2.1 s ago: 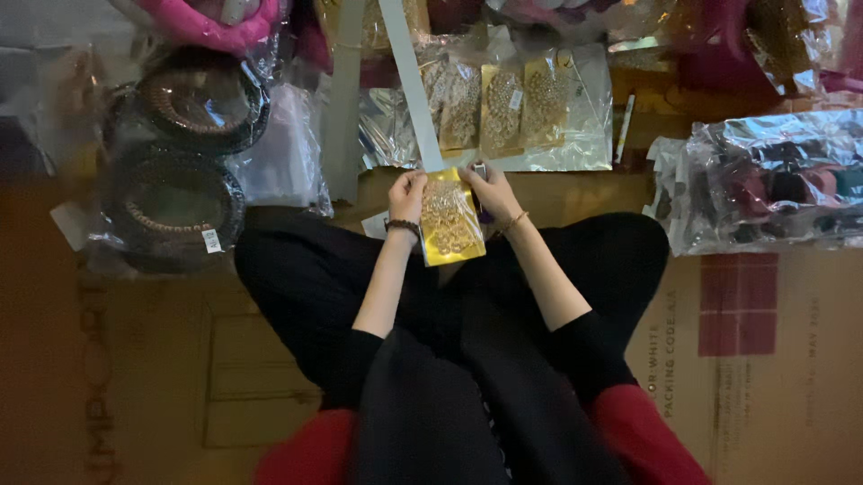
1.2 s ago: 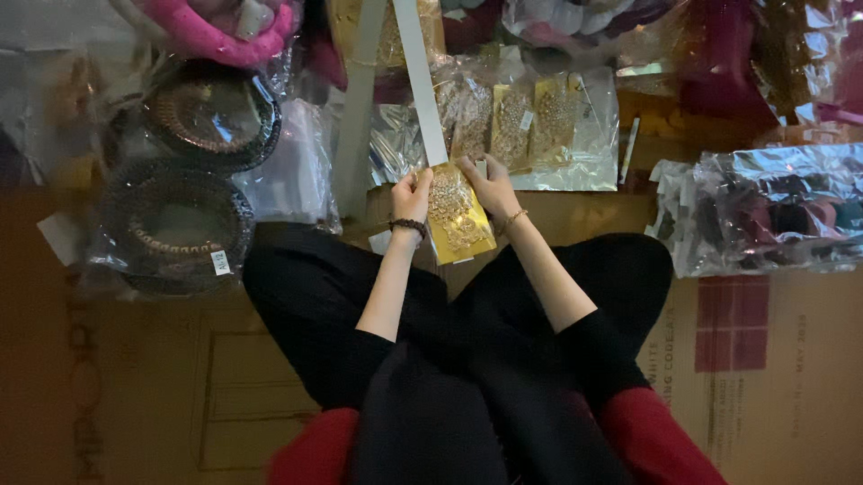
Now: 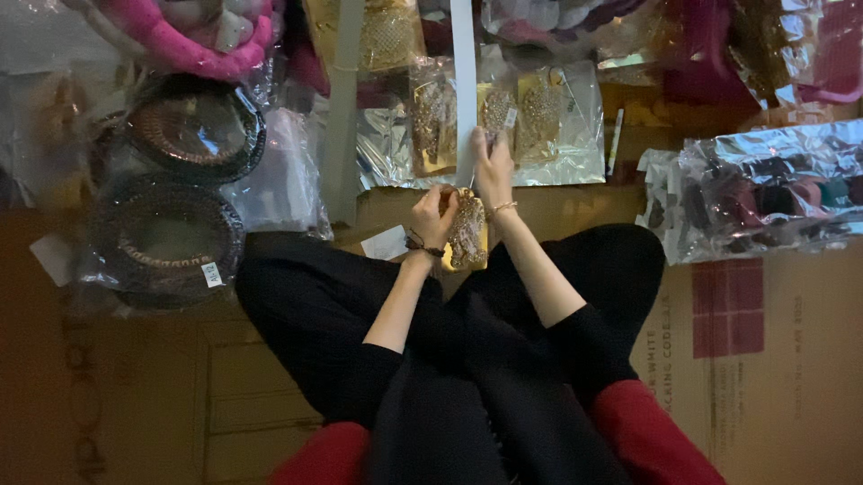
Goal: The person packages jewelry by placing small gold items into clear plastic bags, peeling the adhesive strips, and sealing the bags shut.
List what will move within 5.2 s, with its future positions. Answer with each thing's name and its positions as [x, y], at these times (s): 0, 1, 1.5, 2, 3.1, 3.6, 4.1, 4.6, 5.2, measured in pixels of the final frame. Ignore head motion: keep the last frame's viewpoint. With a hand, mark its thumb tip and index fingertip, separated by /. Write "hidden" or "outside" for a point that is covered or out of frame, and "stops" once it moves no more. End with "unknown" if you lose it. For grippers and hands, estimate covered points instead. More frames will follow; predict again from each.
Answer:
white hanging display strip: [464, 67] [447, 80] [457, 73] stops
gold jewelry packet: [465, 232] [466, 220] [464, 192] [456, 179] stops
gold jewelry packet: [539, 115] [539, 115] [539, 115] [539, 115] [455, 219] [454, 211] [449, 205] [430, 209] [439, 218]
small purple stapler: [488, 143] [487, 145] [557, 190] [555, 167] hidden hidden hidden [494, 198] [475, 220]
left hand: [454, 192]/[451, 192] [452, 188]/[446, 189] [441, 184]/[414, 153] [455, 204]/[442, 157] [463, 197]/[451, 185] [441, 198]/[445, 190] [455, 200]/[444, 188] [388, 182]/[391, 180] [411, 189]/[413, 218]
right hand: [475, 127]/[475, 144] [479, 132]/[474, 143] [549, 178]/[552, 183] [538, 159]/[555, 154] [468, 264]/[480, 234] [469, 203]/[472, 196] [463, 198]/[469, 195] [479, 193]/[470, 193] [450, 222]/[449, 188]

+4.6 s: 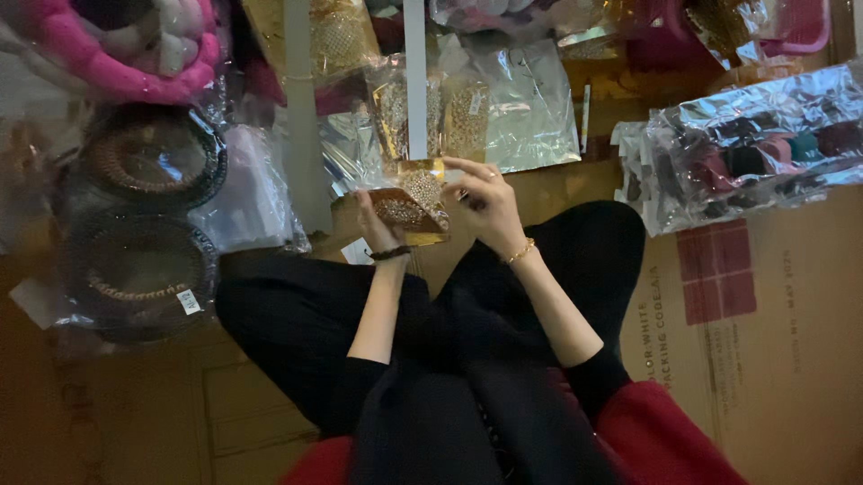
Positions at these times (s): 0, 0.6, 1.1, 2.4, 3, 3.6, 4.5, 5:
white hanging display strip: [417, 70] [417, 70] [417, 70] [420, 82] [445, 96] [428, 83] [426, 79] [447, 68]
gold jewelry packet: [423, 183] [423, 183] [423, 183] [427, 201] [429, 228] [433, 245] stops
gold jewelry packet: [407, 212] [416, 221] [424, 222] [462, 225] [460, 218] [441, 204] [444, 201] [449, 204]
small purple stapler: [465, 197] [448, 222] [459, 222] [496, 201] [492, 191] [487, 171] [507, 128] [469, 123]
left hand: [359, 191]/[364, 187] [385, 195]/[391, 223] [399, 192]/[406, 210] [414, 159]/[410, 157] [436, 179]/[418, 165] [429, 167]/[427, 170] [430, 164]/[423, 175] [434, 171]/[431, 176]
right hand: [449, 193]/[440, 195] [424, 226]/[418, 193] [435, 215]/[433, 211] [475, 191]/[474, 191] [470, 184]/[469, 182] [454, 168]/[457, 154] [496, 103]/[498, 113] [464, 95]/[463, 123]

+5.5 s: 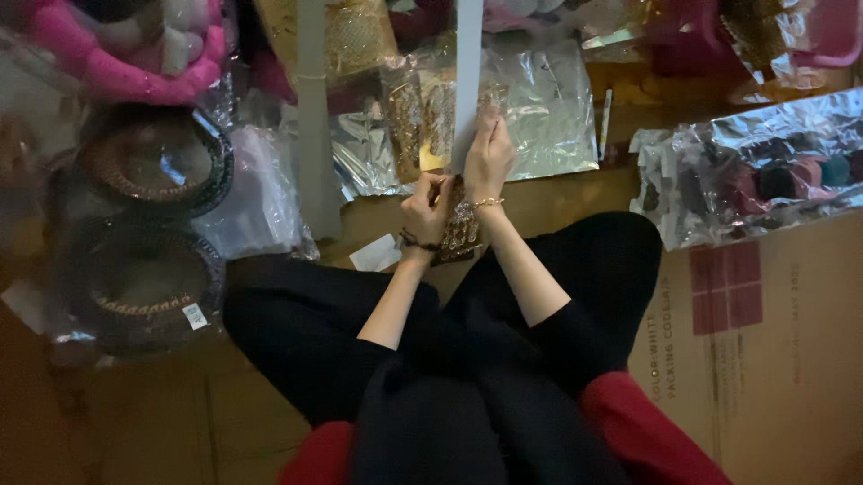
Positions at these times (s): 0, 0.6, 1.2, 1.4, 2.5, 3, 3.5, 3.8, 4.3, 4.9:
white hanging display strip: [468, 74] [458, 79] [406, 90] [408, 91] [404, 95] [414, 89] stops
gold jewelry packet: [456, 257] [458, 257] [450, 257] [452, 259] [452, 261] [446, 258] [439, 268] stops
gold jewelry packet: [460, 218] [464, 219] [444, 208] [446, 208] [443, 212] [443, 216] [432, 254] stops
gold jewelry packet: [492, 101] [492, 101] [492, 101] [492, 101] [510, 154] [510, 254] [419, 226] [408, 234] [425, 238] [426, 234]
small purple stapler: [485, 141] [481, 152] [522, 186] [522, 194] [533, 191] [574, 261] [502, 220] [500, 226] [497, 227] [491, 224]
left hand: [451, 178]/[448, 184] [447, 180]/[441, 187] [419, 178]/[411, 174] [415, 177]/[411, 173] [418, 180]/[412, 176] [442, 182]/[434, 179] [432, 177]/[440, 175] [438, 181]/[436, 195] [443, 182]/[440, 183] [426, 187]/[416, 185]
right hand: [491, 112]/[477, 135] [504, 120]/[486, 131] [512, 181]/[526, 172] [513, 177]/[539, 175] [507, 180]/[527, 184] [534, 266]/[549, 247] [469, 219]/[476, 194] [460, 217]/[470, 205] [471, 222]/[469, 204] [465, 215]/[464, 210]

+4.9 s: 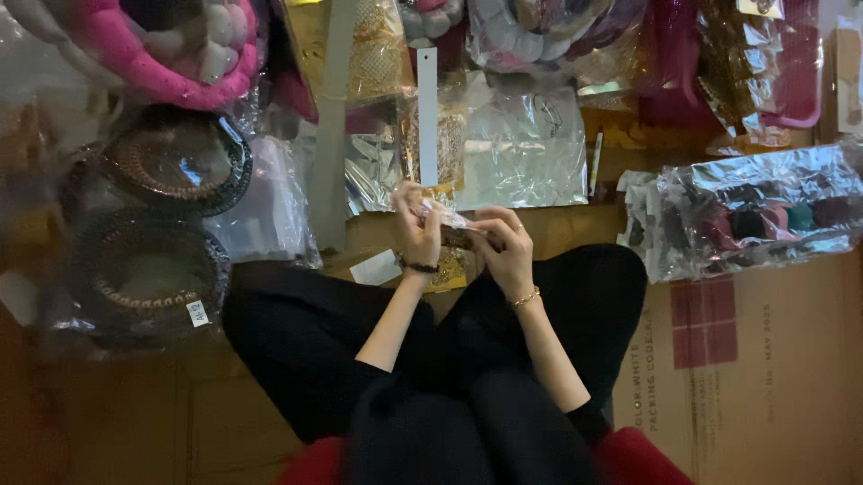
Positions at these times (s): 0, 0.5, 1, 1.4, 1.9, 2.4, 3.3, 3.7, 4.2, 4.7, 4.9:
white hanging display strip: [427, 116] [427, 116] [427, 116] [428, 114] [472, 123] [454, 119] [468, 121] [465, 121] [466, 123] [397, 117] [396, 119]
gold jewelry packet: [449, 260] [444, 239] [440, 221] [437, 209] [450, 264] [452, 267] [452, 266] [454, 265] [457, 265] [441, 255] [439, 261]
gold jewelry packet: [452, 229] [474, 234] [467, 240] [466, 247] [460, 229] [458, 221] [457, 234] [457, 236] [458, 234] [429, 211] [426, 210]
small purple stapler: [494, 240] [513, 223] [500, 229] [499, 227] [499, 205] [537, 175] [488, 150] [499, 166] [513, 185] [525, 202] [522, 219]
left hand: [434, 202]/[425, 200] [464, 205]/[459, 214] [454, 204]/[443, 208] [425, 198]/[418, 188] [451, 193]/[447, 187] [438, 194]/[436, 198] [446, 200]/[444, 203] [447, 195]/[445, 194] [446, 199]/[443, 195] [412, 184]/[390, 166] [403, 194]/[380, 179]
right hand: [469, 230]/[470, 226] [500, 209]/[507, 191] [488, 215]/[485, 217] [485, 215]/[484, 214] [479, 192]/[479, 190] [520, 146]/[522, 154] [483, 135]/[475, 146] [487, 132]/[476, 145] [486, 131]/[474, 154] [524, 179]/[518, 202] [509, 205]/[516, 228]

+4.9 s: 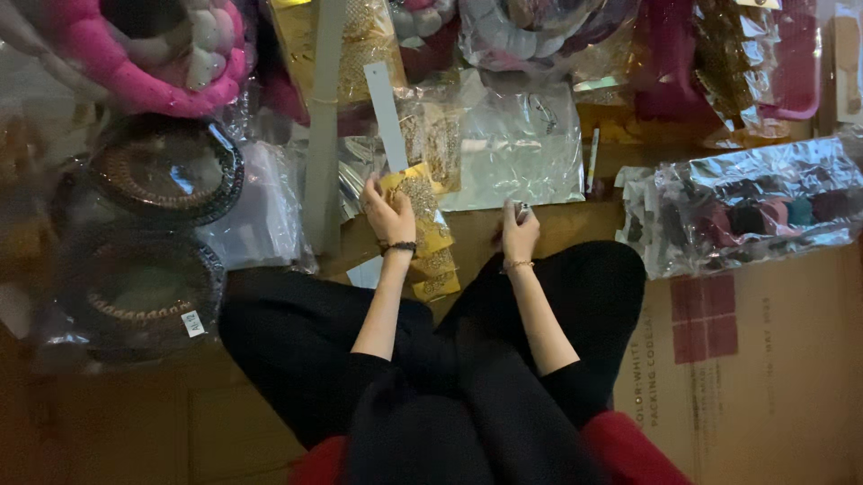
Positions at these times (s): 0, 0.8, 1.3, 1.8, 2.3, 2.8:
white hanging display strip: [387, 117] [407, 114] stops
small purple stapler: [518, 216] [502, 229] [498, 239] [492, 223] [484, 212] [484, 211]
right hand: [505, 201]/[512, 225] [494, 203]/[491, 205] [507, 214]/[504, 220] [487, 188]/[487, 177] [481, 175]/[479, 167] [481, 175]/[477, 167]

